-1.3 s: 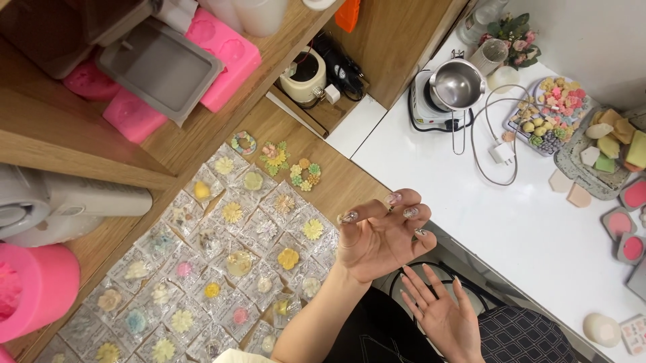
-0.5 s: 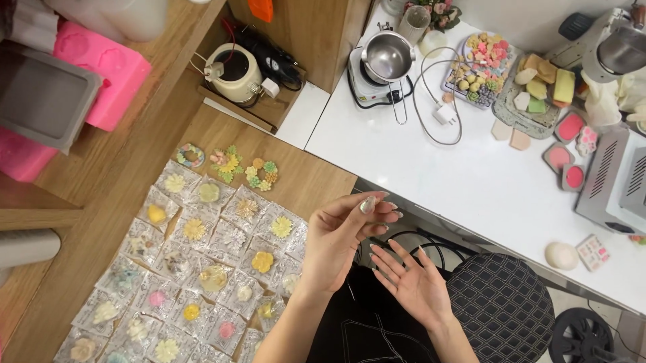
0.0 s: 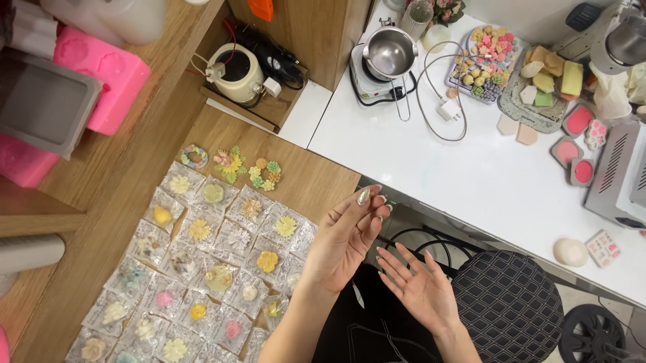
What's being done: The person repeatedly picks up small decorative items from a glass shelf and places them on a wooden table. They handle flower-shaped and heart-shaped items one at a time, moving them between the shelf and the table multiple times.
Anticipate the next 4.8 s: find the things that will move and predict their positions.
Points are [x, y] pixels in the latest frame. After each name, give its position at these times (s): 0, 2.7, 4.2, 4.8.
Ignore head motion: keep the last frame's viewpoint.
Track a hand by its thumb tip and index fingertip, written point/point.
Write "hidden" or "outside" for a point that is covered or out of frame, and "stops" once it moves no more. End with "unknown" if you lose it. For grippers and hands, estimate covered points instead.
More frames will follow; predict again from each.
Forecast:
left hand: [360, 198]/[377, 192] [448, 17]/outside outside outside
right hand: [426, 253]/[393, 247] [509, 282]/[490, 256] outside outside

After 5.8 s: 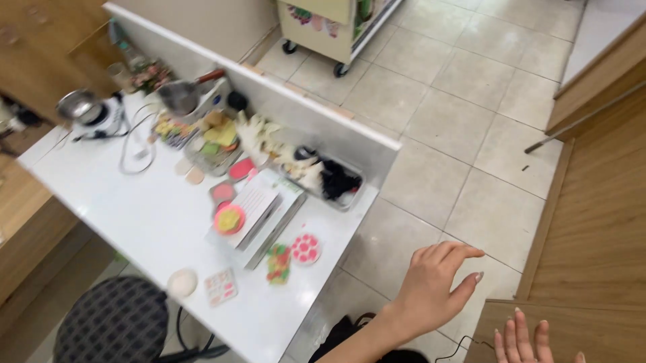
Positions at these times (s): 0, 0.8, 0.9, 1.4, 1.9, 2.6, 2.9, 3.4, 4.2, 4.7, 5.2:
left hand: [475, 280]/[476, 257] [568, 55]/[567, 46] [546, 45]/[544, 38] outside outside outside outside outside outside outside outside

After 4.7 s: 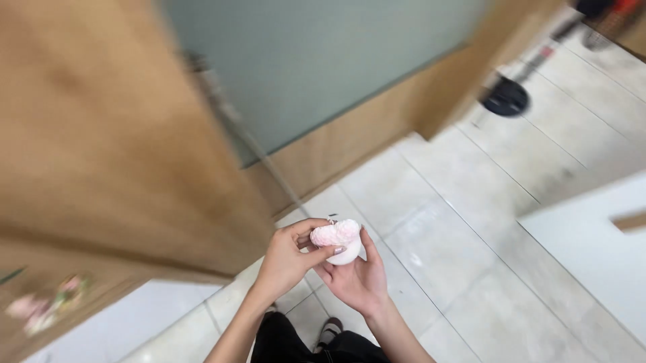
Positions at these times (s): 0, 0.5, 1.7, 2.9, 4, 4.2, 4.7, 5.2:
pink heart-shaped candle on round white base: [338, 240] [500, 155] outside outside outside outside outside outside
left hand: [334, 249]/[332, 228] [504, 148]/[506, 137] outside outside outside outside outside outside
right hand: [362, 231]/[327, 227] [531, 169]/[491, 153] outside outside outside outside outside outside

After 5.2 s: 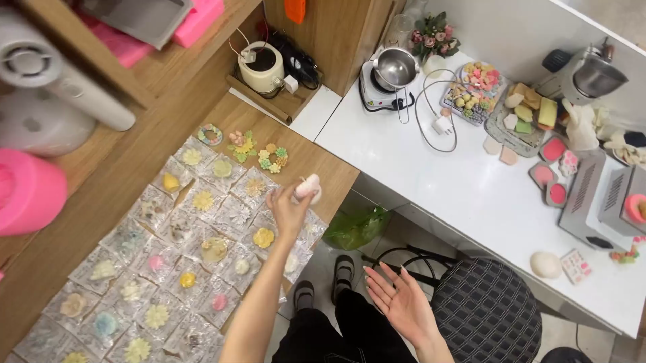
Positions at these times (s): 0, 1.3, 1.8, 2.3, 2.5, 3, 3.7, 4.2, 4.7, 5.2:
pink heart-shaped candle on round white base: [308, 189] [301, 173] [301, 173] [301, 173] hidden hidden hidden hidden hidden hidden
left hand: [314, 196]/[301, 185] [336, 223]/[312, 201] outside outside outside outside outside outside outside outside
right hand: [403, 270]/[378, 266] [411, 319]/[390, 310] outside outside outside outside outside outside outside outside

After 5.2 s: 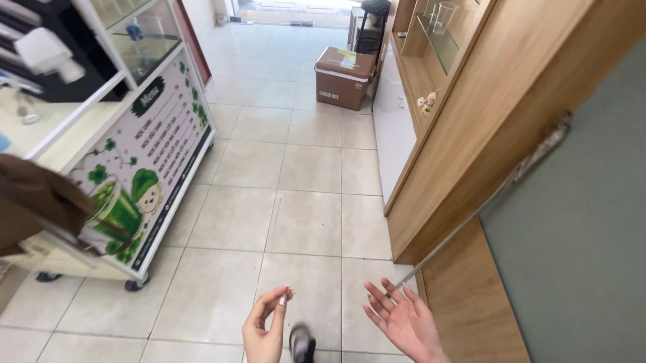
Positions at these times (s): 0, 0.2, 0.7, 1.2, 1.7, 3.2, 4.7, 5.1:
pink candle with square floral base: [427, 100] [427, 100] [427, 100] [427, 100] [427, 100] [410, 97] outside outside
left hand: [283, 297]/[286, 288] [284, 223]/[285, 216] [332, 130]/[333, 125] [372, 80]/[374, 77] [411, 73]/[416, 69] [411, 96]/[420, 92] outside unknown
right hand: [405, 285]/[384, 281] [391, 207]/[373, 203] [394, 133]/[380, 129] [413, 78]/[402, 74] [426, 76]/[421, 70] [393, 110]/[392, 110] outside outside

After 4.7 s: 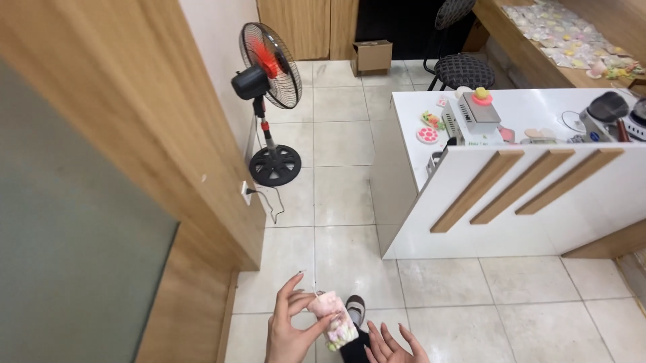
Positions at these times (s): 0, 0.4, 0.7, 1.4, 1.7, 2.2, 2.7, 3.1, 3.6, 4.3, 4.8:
pink candle with square floral base: [333, 319] [336, 163] [319, 118] [363, 3] outside outside outside outside [580, 11] [596, 55] [602, 49]
left hand: [330, 319]/[297, 277] [335, 171]/[308, 147] [317, 127]/[296, 112] [363, 16]/[358, 4] outside outside outside outside [570, 27]/[587, 24] [586, 69]/[599, 69] [590, 65]/[605, 63]
right hand: [400, 326]/[383, 324] [392, 170]/[380, 170] [373, 119]/[363, 117] [381, 27]/[372, 26] outside outside [466, 2]/outside [500, 10]/[503, 8] [500, 38]/[505, 38] [496, 35]/[499, 39] [493, 33]/[495, 37]

